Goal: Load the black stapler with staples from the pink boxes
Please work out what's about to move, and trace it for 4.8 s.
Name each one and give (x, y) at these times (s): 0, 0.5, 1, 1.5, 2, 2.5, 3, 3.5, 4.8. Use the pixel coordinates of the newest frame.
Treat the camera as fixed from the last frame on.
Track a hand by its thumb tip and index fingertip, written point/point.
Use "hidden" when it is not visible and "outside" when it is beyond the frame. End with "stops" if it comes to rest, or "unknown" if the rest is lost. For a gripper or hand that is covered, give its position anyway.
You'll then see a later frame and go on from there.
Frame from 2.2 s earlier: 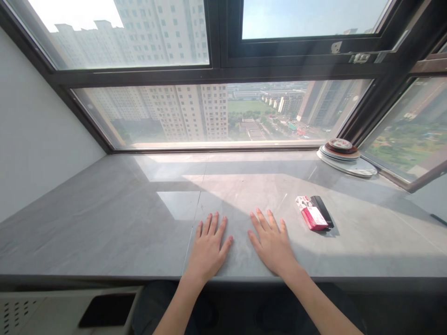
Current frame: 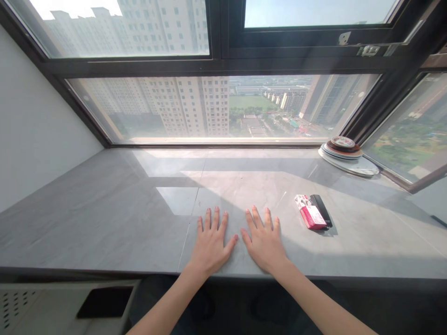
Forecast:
black stapler: (321, 210) (321, 210) (321, 210) (319, 203) (278, 213) (250, 219) (255, 224) (253, 224) (242, 224)
pink staple box: (313, 216) (313, 216) (313, 216) (310, 216) (269, 217) (222, 221) (200, 205) stops
pink staple box: hidden hidden hidden hidden hidden hidden (220, 225) (186, 228) (183, 229)
small white patterned box: (302, 200) (302, 200) (302, 200) (302, 200) (265, 202) (223, 206) (220, 201) stops
left hand: (235, 236)/(229, 213) (235, 234)/(229, 212) (235, 233)/(229, 212) (234, 233)/(229, 213) (233, 232)/(229, 213) (230, 222)/(215, 205) (206, 208)/(195, 194) (191, 225)/(185, 216) (232, 253)/(235, 231)
right hand: (244, 230)/(247, 210) (243, 231)/(247, 210) (241, 233)/(247, 211) (311, 201)/(312, 193) (274, 211)/(272, 204) (247, 215)/(247, 209) (254, 220)/(255, 210) (252, 220)/(255, 209) (259, 207)/(256, 207)

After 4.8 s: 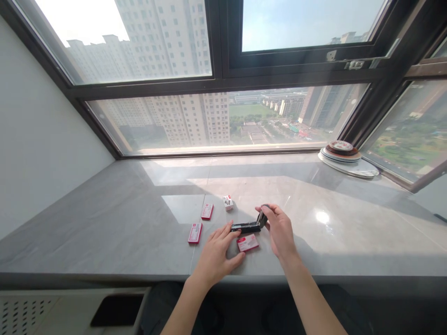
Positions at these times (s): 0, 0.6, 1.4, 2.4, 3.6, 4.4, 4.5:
pink staple box: (247, 243) (244, 244) (240, 243) (246, 242) (244, 244) (207, 232) (207, 232)
left hand: (241, 254)/(243, 233) (238, 253)/(239, 242) (238, 252)/(240, 237) (235, 248)/(233, 241) (249, 250)/(242, 234) (210, 230)/(202, 229) (210, 231)/(203, 226)
right hand: (264, 210)/(261, 209) (254, 237)/(256, 249) (240, 226)/(239, 230) (256, 237)/(260, 244) (256, 218)/(255, 214) (241, 226)/(244, 223) (241, 226)/(244, 223)

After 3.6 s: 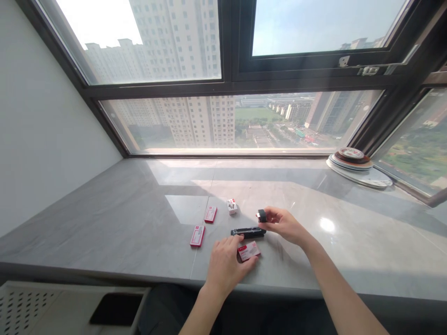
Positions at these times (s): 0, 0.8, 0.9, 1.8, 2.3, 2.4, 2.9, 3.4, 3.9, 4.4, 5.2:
black stapler: (251, 231) (246, 229) (246, 229) (253, 231) (203, 223) (198, 221) stops
pink staple box: (211, 214) (211, 214) (211, 214) (225, 209) hidden hidden hidden (184, 209) stops
pink staple box: (198, 235) (202, 234) (202, 234) hidden hidden hidden hidden (178, 225) stops
pink staple box: (249, 251) (211, 236) (211, 236) hidden hidden hidden hidden (187, 226) stops
small white patterned box: (233, 207) (233, 207) (233, 207) (235, 212) (196, 210) (191, 208) stops
left hand: (254, 258)/(247, 241) (213, 234)/(206, 233) (214, 235)/(207, 230) (237, 225)/(238, 211) (197, 223)/(201, 211) (192, 221)/(197, 210) (186, 218)/(192, 208) (248, 243)/(246, 222) stops
right hand: (262, 225)/(260, 220) (246, 232)/(249, 229) (245, 232)/(249, 229) (252, 226)/(250, 222) (203, 221)/(202, 214) (197, 219)/(197, 214) (227, 217)/(227, 210) (259, 243)/(258, 223) (258, 244)/(256, 223) unknown

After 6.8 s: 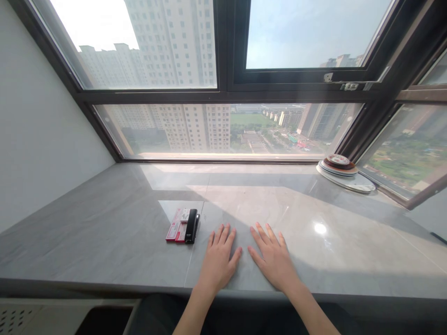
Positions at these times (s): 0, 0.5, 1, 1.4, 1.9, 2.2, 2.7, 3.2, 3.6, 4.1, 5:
black stapler: (191, 226) (191, 226) (192, 225) (222, 218) (237, 219) (247, 222) stops
pink staple box: (182, 233) (182, 233) (182, 233) (182, 233) (182, 233) (182, 233) (185, 232) (240, 247) (243, 247) (253, 246) (251, 245)
strip of staples: hidden hidden hidden hidden hidden hidden hidden hidden hidden (245, 248) (255, 243)
left hand: (240, 248)/(238, 230) (239, 249)/(239, 230) (236, 251)/(242, 235) (231, 248)/(237, 251) (238, 247)/(240, 229) (238, 245)/(235, 227) (192, 243)/(188, 231) (233, 252)/(236, 245) (245, 254)/(244, 242) (239, 253)/(242, 236) (239, 252)/(240, 236)

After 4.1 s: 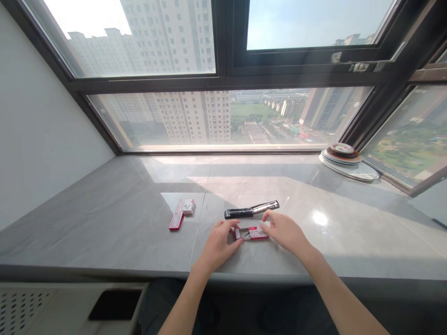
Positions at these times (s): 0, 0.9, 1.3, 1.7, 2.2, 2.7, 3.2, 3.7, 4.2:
black stapler: (251, 210) (251, 210) (251, 210) (252, 211) (252, 212) (253, 214) (245, 214) (253, 216) (252, 223)
pink staple box: (254, 233) (251, 232) (251, 236) (250, 235) (250, 235) (250, 235) (250, 235) (250, 235) (232, 230)
strip of staples: (246, 234) (256, 230) (251, 232) (249, 229) (239, 216) (239, 216) (239, 216) hidden hidden
left hand: (240, 239)/(243, 223) (240, 239)/(241, 223) (240, 231)/(243, 229) (236, 218)/(233, 211) (239, 222)/(235, 217) (239, 223)/(235, 217) (239, 223)/(236, 216) (235, 229)/(250, 221) (230, 239)/(236, 218)
right hand: (261, 227)/(263, 228) (265, 232)/(264, 231) (258, 241)/(254, 234) (249, 226)/(246, 226) (243, 216)/(239, 215) (255, 220)/(254, 220) (247, 211)/(249, 208) (250, 213)/(253, 212) (254, 219)/(252, 217)

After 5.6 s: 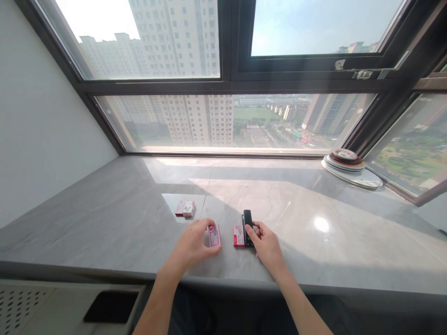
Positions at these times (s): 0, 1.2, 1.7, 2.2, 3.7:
black stapler: (248, 228) (247, 229) (248, 229) (248, 229) (315, 214)
pink staple box: (180, 208) (179, 231) (239, 233) (239, 234) (309, 220)
pink staple box: (214, 235) (238, 234) hidden hidden hidden
small white patterned box: (189, 208) (189, 208) (189, 208) (190, 207) (300, 204)
left hand: (217, 245)/(216, 228) (182, 240)/(181, 226) (244, 248)/(243, 225) (199, 206)/(198, 204) (304, 202)/(291, 197)
right hand: (249, 225)/(249, 226) (248, 227)/(250, 229) (248, 227)/(250, 232) (255, 248)/(263, 229) (312, 233)/(308, 223)

